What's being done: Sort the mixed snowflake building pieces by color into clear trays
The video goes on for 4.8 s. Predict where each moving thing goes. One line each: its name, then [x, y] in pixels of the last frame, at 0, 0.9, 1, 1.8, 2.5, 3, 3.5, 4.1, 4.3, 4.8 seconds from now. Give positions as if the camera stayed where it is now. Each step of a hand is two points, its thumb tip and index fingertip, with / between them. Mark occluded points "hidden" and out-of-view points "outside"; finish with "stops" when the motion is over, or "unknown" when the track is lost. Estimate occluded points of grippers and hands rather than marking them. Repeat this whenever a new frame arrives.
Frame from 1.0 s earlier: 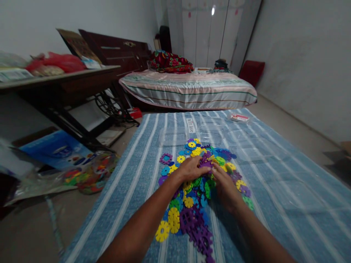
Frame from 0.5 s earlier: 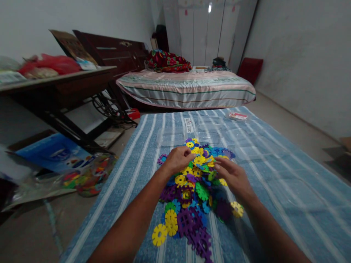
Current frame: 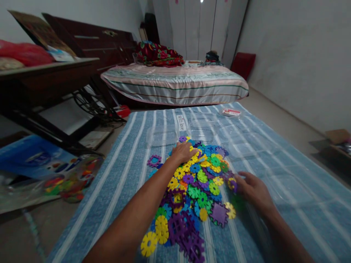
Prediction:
pile of mixed-color snowflake pieces: [192, 188] [188, 189] [189, 195] [190, 192] [190, 195] [190, 192] [190, 192] [190, 196] [190, 194] [192, 182]
left hand: [197, 151]/[191, 149] [200, 212]/[201, 190] [179, 230]/[177, 198] [178, 211]/[176, 184] [168, 177]/[164, 163] [169, 175]/[164, 172] [192, 173]/[190, 165] [185, 198]/[183, 175] [168, 247]/[165, 204] [193, 220]/[188, 192]
right hand: [234, 175]/[235, 175] [195, 160]/[192, 163] [193, 161]/[190, 161] [198, 158]/[200, 153] [217, 196]/[215, 178] [217, 216]/[217, 185] [197, 204]/[202, 172] [198, 170]/[203, 151] [211, 164]/[212, 151] [210, 171]/[212, 162]

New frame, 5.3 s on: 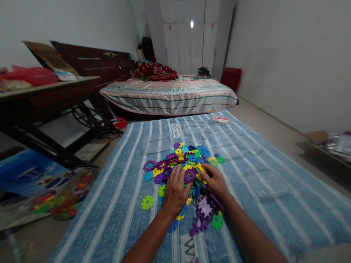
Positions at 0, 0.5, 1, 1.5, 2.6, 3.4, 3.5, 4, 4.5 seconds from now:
left hand: [189, 183]/[187, 170] [209, 230]/[211, 205] [193, 212]/[197, 196] [158, 175]/[153, 169] [165, 166]/[163, 163] [171, 164]/[169, 165] [170, 164]/[168, 166] [168, 163]/[168, 165] [167, 163]/[167, 163]

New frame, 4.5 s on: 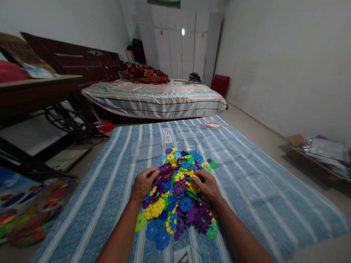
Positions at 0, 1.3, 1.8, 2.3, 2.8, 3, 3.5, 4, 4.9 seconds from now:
left hand: [159, 172]/[159, 171] [158, 173]/[159, 173] [157, 173]/[158, 173] [156, 172]/[158, 172] [156, 172]/[158, 172] [156, 172]/[158, 172] [156, 173]/[156, 174] [153, 173]/[153, 174] [153, 173]/[152, 172]
right hand: [193, 178]/[193, 177] [193, 179]/[193, 179] [194, 179]/[194, 178] [197, 176]/[194, 176] [203, 172]/[200, 171] [204, 172]/[201, 170] [204, 174]/[201, 170] [203, 174]/[201, 170] [201, 172]/[200, 173]

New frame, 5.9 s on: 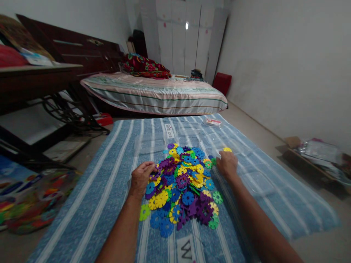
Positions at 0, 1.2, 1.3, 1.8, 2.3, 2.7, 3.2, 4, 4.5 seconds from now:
purple square toothed piece: hidden [182, 182] [182, 182] [182, 182] [182, 182] [182, 182] [182, 182] [181, 182] [221, 176]
right hand: [218, 158]/[218, 156] [203, 165]/[201, 164] [201, 162]/[201, 161] [200, 160]/[198, 161] [199, 163]/[196, 163] [217, 158]/[217, 156] [209, 161]/[208, 161] [183, 187]/[181, 186] [217, 180]/[215, 180]

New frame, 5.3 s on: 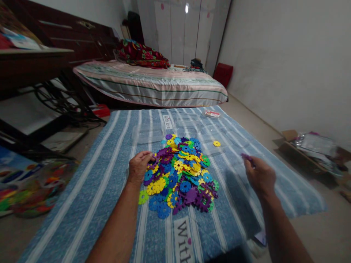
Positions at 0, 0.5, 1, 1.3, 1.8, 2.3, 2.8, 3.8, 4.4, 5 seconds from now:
purple square toothed piece: [247, 158] [248, 167] [221, 162] stops
purple square piece with lilac center: [191, 196] [191, 196] [191, 196] [191, 196] [189, 196] [187, 167] [188, 167] [224, 165] [229, 169] [229, 169]
right hand: [244, 159]/[244, 159] [235, 171]/[236, 174] [213, 164]/[215, 166] [206, 175]/[206, 174] [191, 199]/[189, 189] [192, 170]/[190, 168] [194, 174]/[190, 167] [225, 162]/[224, 160] [203, 176]/[199, 168] [205, 176]/[200, 176]

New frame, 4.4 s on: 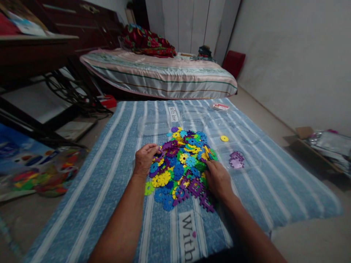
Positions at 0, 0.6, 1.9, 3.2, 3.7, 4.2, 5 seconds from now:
dark purple toothed piece: [207, 202] [208, 199] [230, 161] [230, 161] [230, 161] hidden hidden
dark purple toothed piece: [195, 188] [195, 188] [195, 188] [195, 188] [195, 187] [221, 164] [233, 162]
right hand: [208, 170]/[205, 162] [210, 171]/[206, 171] [207, 202]/[208, 193] [199, 187]/[200, 181] [200, 189]/[198, 186] [225, 164]/[227, 164] [191, 186]/[190, 176]

